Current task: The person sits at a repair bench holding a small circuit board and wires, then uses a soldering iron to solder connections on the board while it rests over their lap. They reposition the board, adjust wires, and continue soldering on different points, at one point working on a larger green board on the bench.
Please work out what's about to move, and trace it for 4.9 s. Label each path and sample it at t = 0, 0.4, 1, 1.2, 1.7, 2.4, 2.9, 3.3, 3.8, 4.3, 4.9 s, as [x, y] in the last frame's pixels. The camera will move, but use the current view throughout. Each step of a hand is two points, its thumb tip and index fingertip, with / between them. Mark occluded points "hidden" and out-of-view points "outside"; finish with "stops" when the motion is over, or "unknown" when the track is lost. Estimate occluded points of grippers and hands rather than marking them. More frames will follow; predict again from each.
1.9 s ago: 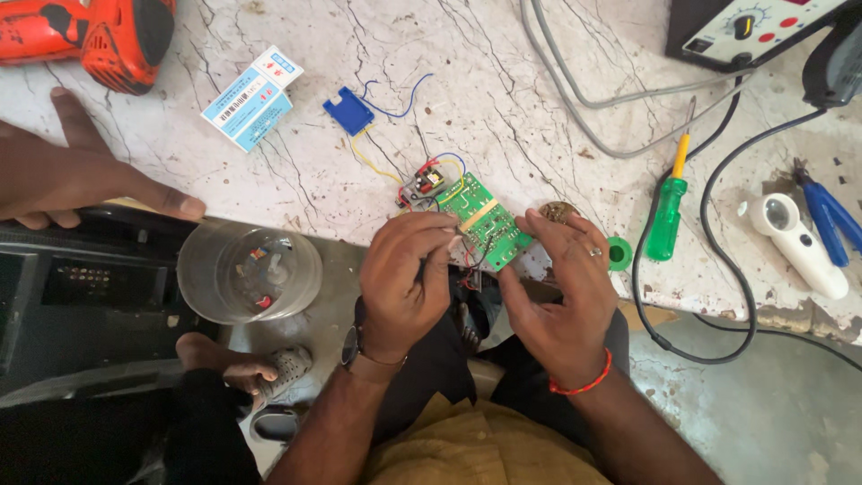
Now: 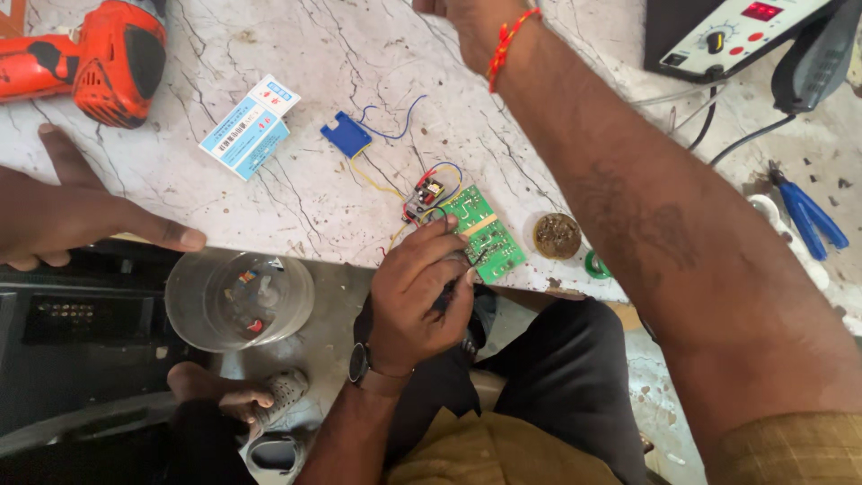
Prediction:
green circuit board: [480, 233] [483, 230] [496, 227] [497, 226] [497, 225] [498, 226] stops
blue-handled soldering iron: hidden hidden [779, 206] [730, 231] [697, 238] [689, 248] [682, 256] [666, 258] [659, 260] [645, 267] [660, 257]
left hand: [469, 271]/[463, 269] [469, 268]/[464, 263] [485, 262]/[480, 256] [486, 259]/[483, 252] [488, 256]/[484, 249] stops

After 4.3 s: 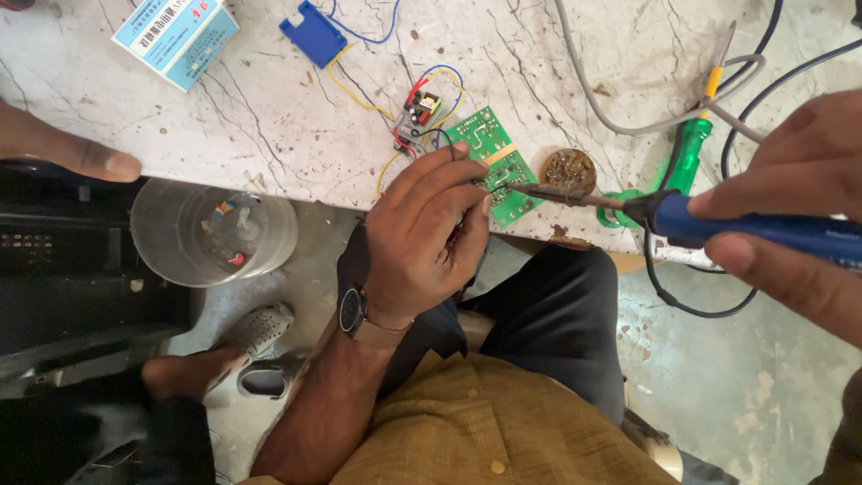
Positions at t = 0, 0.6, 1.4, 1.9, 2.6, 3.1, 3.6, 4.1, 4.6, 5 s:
green circuit board: [494, 164] [498, 166] [505, 168] [512, 172] [515, 170] [514, 169] [511, 172] [515, 168] stops
small power module with coloured wires: [419, 109] [419, 109] [419, 109] [419, 109] [419, 109] [419, 109] [419, 109] [432, 127] [422, 128] [422, 130]
blue-handled soldering iron: [661, 216] [674, 202] [705, 194] [726, 188] [742, 168] [579, 118] [565, 101] [737, 76] outside [848, 259]
left hand: [483, 197]/[480, 193] [484, 196]/[478, 193] [497, 213]/[492, 206] [492, 250]/[496, 239] [455, 188]/[468, 182] [482, 197]/[493, 185] [489, 192]/[502, 172] [503, 201]/[505, 194] [500, 210]/[502, 203] [502, 208]/[506, 203]
right hand: [717, 244]/[713, 194] [757, 225]/[753, 184] unknown

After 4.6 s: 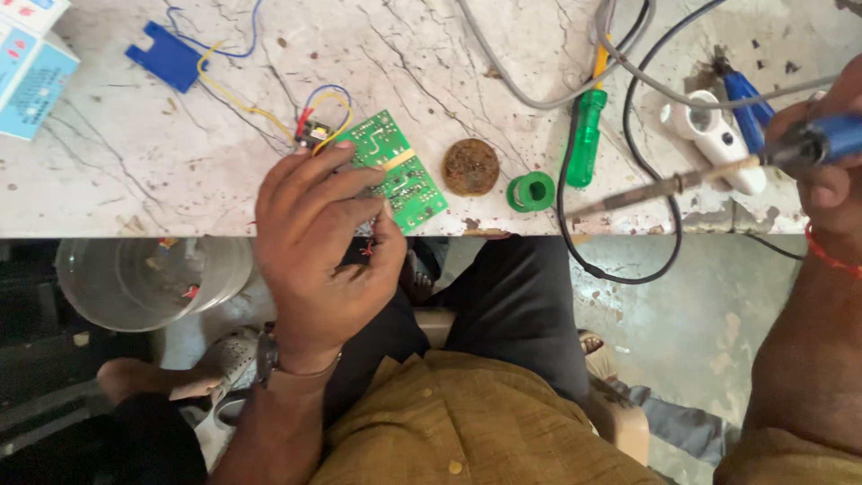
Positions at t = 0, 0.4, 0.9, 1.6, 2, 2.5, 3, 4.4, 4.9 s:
blue-handled soldering iron: [803, 145] [736, 207] [713, 209] [669, 188] [640, 175] [598, 182] [598, 184] [737, 130] [741, 109]
right hand: outside/[825, 111] [820, 194]/[786, 194] [788, 201]/[762, 199] unknown

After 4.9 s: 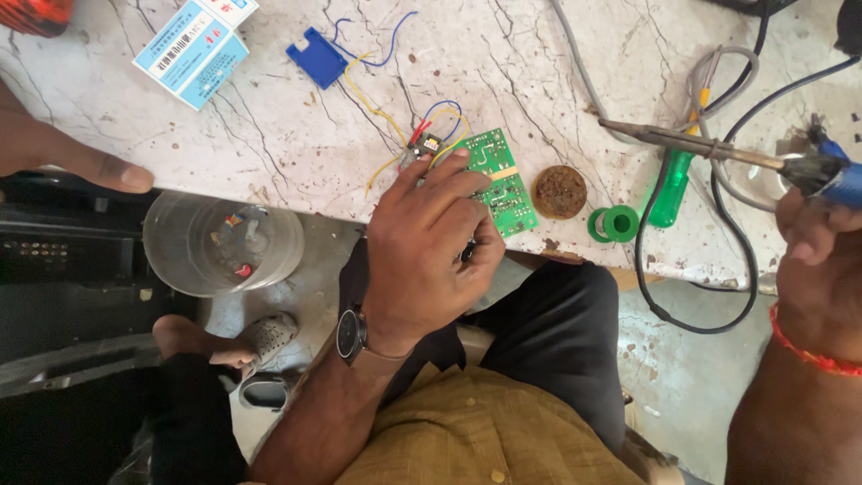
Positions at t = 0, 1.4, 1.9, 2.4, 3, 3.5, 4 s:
green circuit board: [496, 183] [483, 182] [491, 210] [481, 201] [470, 204] [461, 199] [466, 207]
small power module with coloured wires: [426, 145] [411, 147] [410, 164] stops
left hand: [485, 216]/[479, 216] [464, 222]/[468, 201] [426, 243]/[444, 221] [462, 276]/[457, 253] [479, 259]/[463, 253] [474, 254]/[463, 257] [450, 245]/[451, 245]
right hand: [861, 199]/[842, 204] outside [492, 273]/[540, 182] [521, 230]/[530, 215] [526, 228]/[526, 213] [516, 233]/[518, 221] [485, 263]/[499, 260]

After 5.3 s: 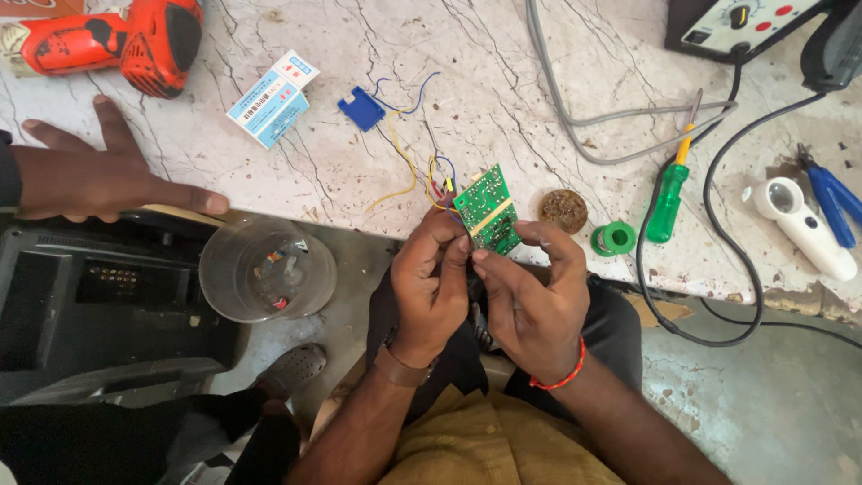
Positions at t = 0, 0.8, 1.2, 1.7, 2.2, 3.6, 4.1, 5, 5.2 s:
green circuit board: [488, 212] [485, 204] [509, 203] [500, 199] [500, 201] [487, 210] [483, 215] stops
small power module with coloured wires: [443, 194] [427, 201] [426, 201] [419, 201] [421, 203] [440, 250] [425, 254] [440, 275] [431, 281]
left hand: [464, 234]/[469, 242] [468, 246]/[470, 246] [490, 254]/[485, 249] [486, 260]/[476, 254] [485, 262]/[476, 250] [478, 275]/[466, 249] [469, 274]/[460, 266] [472, 270]/[463, 265] [459, 258]/[447, 257]
right hand: [486, 268]/[483, 254] [484, 269]/[499, 251] [501, 265]/[521, 248] [506, 261]/[524, 248] [509, 263]/[527, 245] [510, 265]/[526, 252] [506, 258]/[518, 252] [497, 267]/[510, 255] [493, 271]/[506, 258]

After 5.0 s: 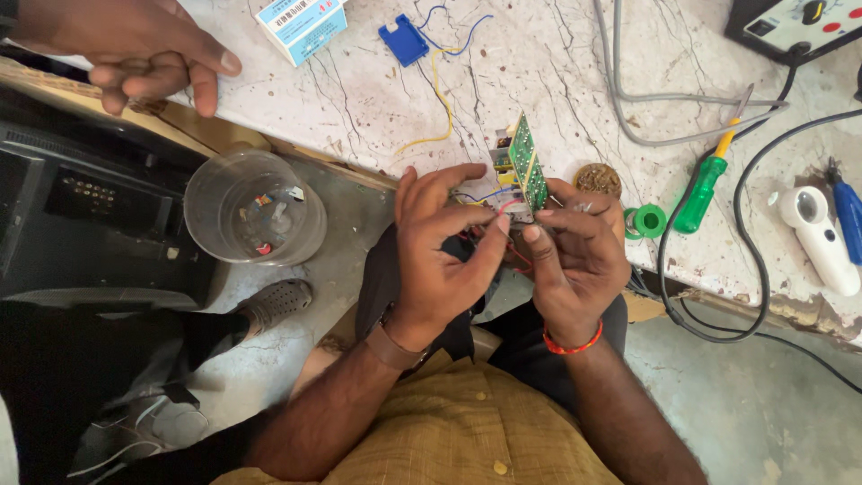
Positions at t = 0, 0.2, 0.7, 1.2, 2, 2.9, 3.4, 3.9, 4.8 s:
green circuit board: [521, 168] [518, 172] [520, 174] [528, 171] [488, 171] [461, 173] [479, 164] [493, 157] [487, 177]
left hand: [503, 226]/[495, 219] [493, 211]/[482, 208] [490, 207]/[490, 203] [498, 200]/[499, 184] [462, 189]/[464, 187] [445, 182]/[455, 171] [463, 189]/[457, 187] [481, 185]/[472, 184] [464, 190]/[466, 190]
right hand: [525, 228]/[543, 217] [520, 232]/[537, 219] [532, 231]/[551, 223] [534, 230]/[555, 218] [480, 241]/[498, 226] outside unknown

